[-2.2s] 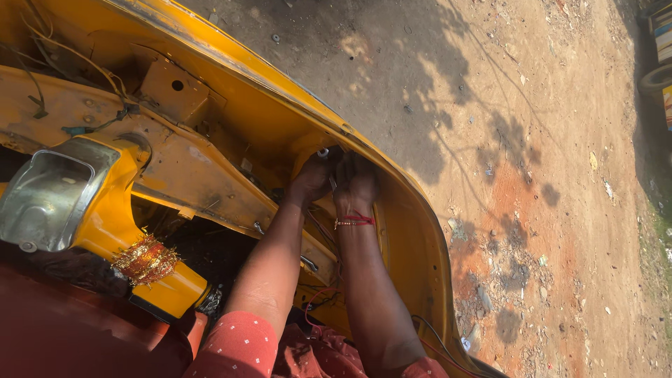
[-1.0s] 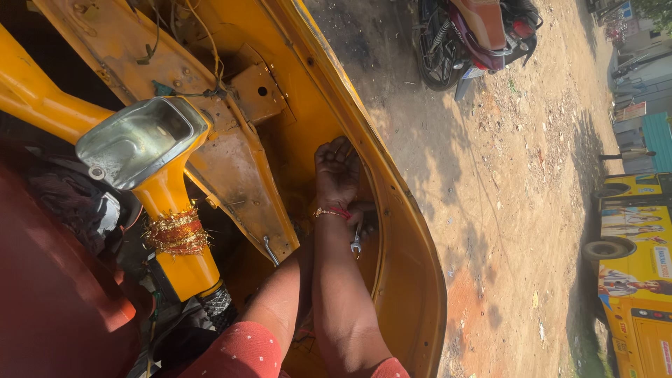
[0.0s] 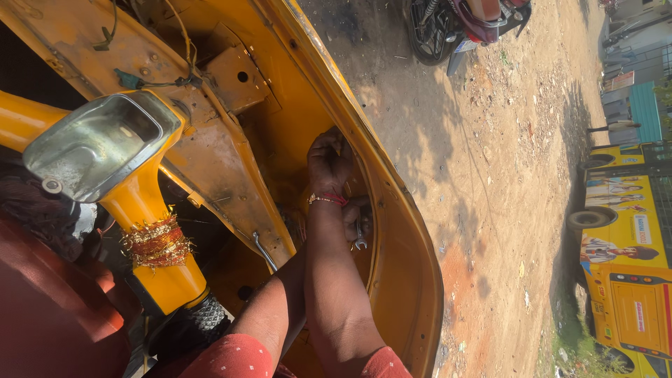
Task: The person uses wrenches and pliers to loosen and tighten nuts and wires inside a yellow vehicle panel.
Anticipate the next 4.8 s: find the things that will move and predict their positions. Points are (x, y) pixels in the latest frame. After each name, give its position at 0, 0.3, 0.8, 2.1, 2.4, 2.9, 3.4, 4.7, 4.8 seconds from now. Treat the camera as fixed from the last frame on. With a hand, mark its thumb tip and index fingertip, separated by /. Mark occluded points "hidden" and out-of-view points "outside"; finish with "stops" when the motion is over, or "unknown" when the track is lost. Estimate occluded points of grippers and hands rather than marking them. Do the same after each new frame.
small open-ended wrench: (359, 234) (354, 236) (346, 240) (348, 255) stops
left hand: (342, 135)/(340, 136) (348, 180)/(353, 181) (361, 209)/(361, 213) (366, 229)/(373, 226) (362, 229)/(372, 217) (360, 233)/(371, 221) (362, 226)/(365, 229) (360, 217)/(357, 225) (361, 218)/(357, 226)
right hand: (346, 129)/(346, 127) (348, 188)/(349, 186) (388, 235)/(382, 236) (383, 225)/(380, 226) (389, 217)/(384, 221) (382, 218)/(382, 220) (377, 224)/(379, 222) (376, 211)/(376, 217) (374, 214)/(377, 218)

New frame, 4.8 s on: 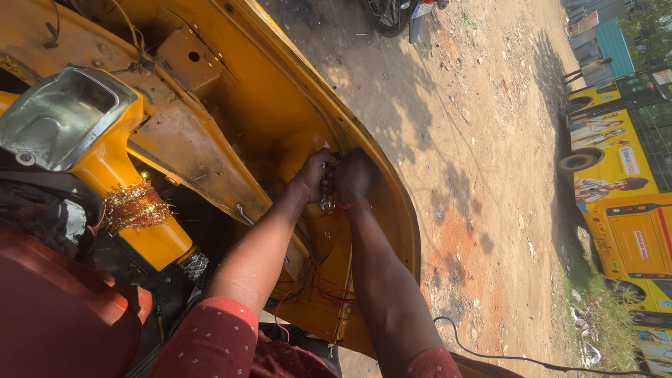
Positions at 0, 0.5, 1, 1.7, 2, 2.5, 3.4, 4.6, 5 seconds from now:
left hand: (331, 155)/(329, 163) (328, 148)/(329, 159) (323, 133)/(329, 160) (321, 130)/(337, 156) (321, 129)/(332, 158) (320, 129)/(335, 157) (320, 129)/(331, 157) (319, 131)/(336, 158) (319, 134)/(342, 157)
right hand: (346, 156)/(350, 160) (344, 164)/(347, 163) (334, 166)/(341, 165) (345, 169)/(352, 165) (344, 164)/(348, 159) (343, 167)/(349, 161) (346, 166)/(350, 160) (341, 172)/(348, 169) (339, 173)/(347, 157)

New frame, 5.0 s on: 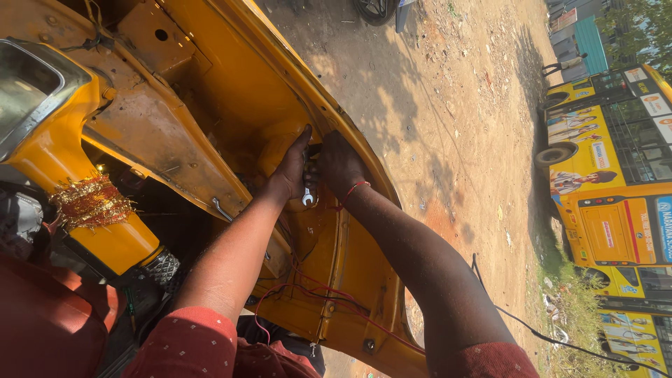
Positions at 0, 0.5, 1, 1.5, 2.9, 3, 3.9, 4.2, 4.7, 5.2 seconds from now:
small open-ended wrench: (307, 186) (313, 186) (312, 187) (312, 186) (319, 191) (320, 195) outside outside outside outside
left hand: (306, 123)/(330, 149) (311, 124)/(333, 148) (310, 124)/(333, 150) (311, 125)/(331, 150) (324, 137)/(337, 153) (323, 140)/(334, 153) outside outside outside outside
right hand: (326, 166)/(334, 150) (341, 160)/(342, 150) (341, 159)/(345, 156) (339, 160)/(344, 154) (334, 167)/(333, 158) (320, 166)/(322, 160) outside outside outside outside

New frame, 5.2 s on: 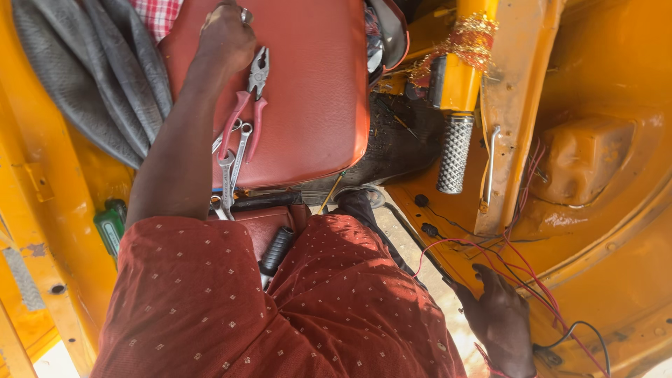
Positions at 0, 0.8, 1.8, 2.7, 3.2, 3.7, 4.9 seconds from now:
small open-ended wrench: (245, 17) hidden hidden (292, 212) hidden hidden (292, 213)
left hand: (245, 24)/(241, 19) (208, 158)/(197, 149) (241, 141)/(229, 132) (281, 216)/(277, 200) (287, 257)/(277, 244) (212, 230)/(202, 221) (292, 215)/(288, 201)
right hand: (457, 285)/(477, 267) (442, 285)/(466, 263) (439, 265)/(460, 245) unknown

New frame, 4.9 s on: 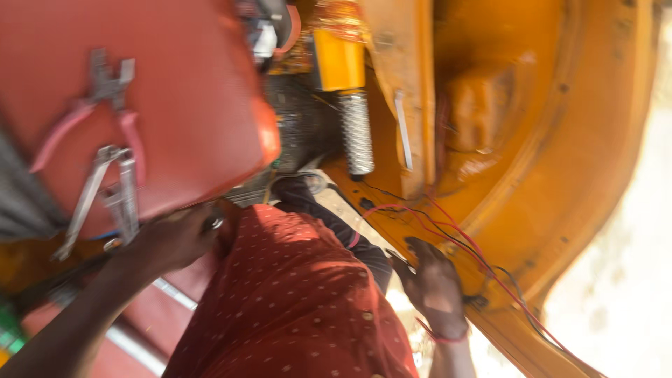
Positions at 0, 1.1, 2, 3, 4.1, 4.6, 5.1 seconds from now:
small open-ended wrench: (214, 224) (224, 60) (466, 21) outside (509, 3) stops
long ring spanner: (403, 129) (420, 86) (546, 1) outside outside outside outside
left hand: (214, 226)/(207, 212) (277, 58)/(274, 44) outside outside outside outside outside
right hand: (393, 254)/(407, 235) (415, 111)/(419, 103) outside outside outside outside/(537, 5) outside

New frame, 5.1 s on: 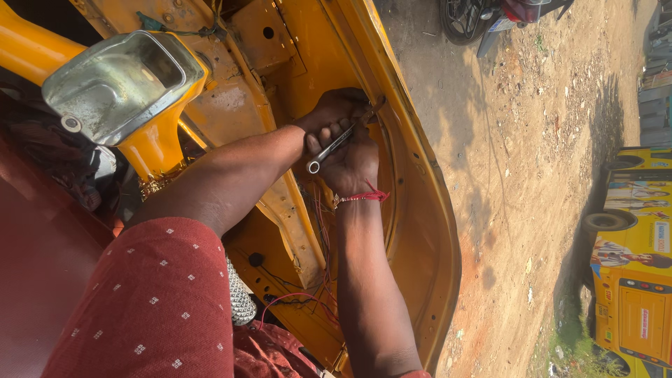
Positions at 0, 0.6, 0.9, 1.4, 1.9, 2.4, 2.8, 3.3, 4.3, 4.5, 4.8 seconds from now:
small open-ended wrench: (350, 137) (351, 138) (355, 128) (340, 135) (348, 124) (347, 134) (335, 130) hidden hidden (342, 129) (341, 129)
long ring spanner: (342, 138) (385, 140) (350, 150) (374, 151) (337, 143) (347, 151) (379, 148) (334, 134) (330, 131) (350, 154) (368, 153)
right hand: (363, 119)/(344, 123) (388, 145)/(375, 159) (363, 131)/(350, 141) (380, 156)/(366, 171) (361, 121)/(344, 128) (363, 133)/(348, 140) (379, 155)/(365, 169) (355, 124)/(340, 117) (350, 128)/(334, 125) (363, 139)/(344, 145) (373, 155)/(361, 165)

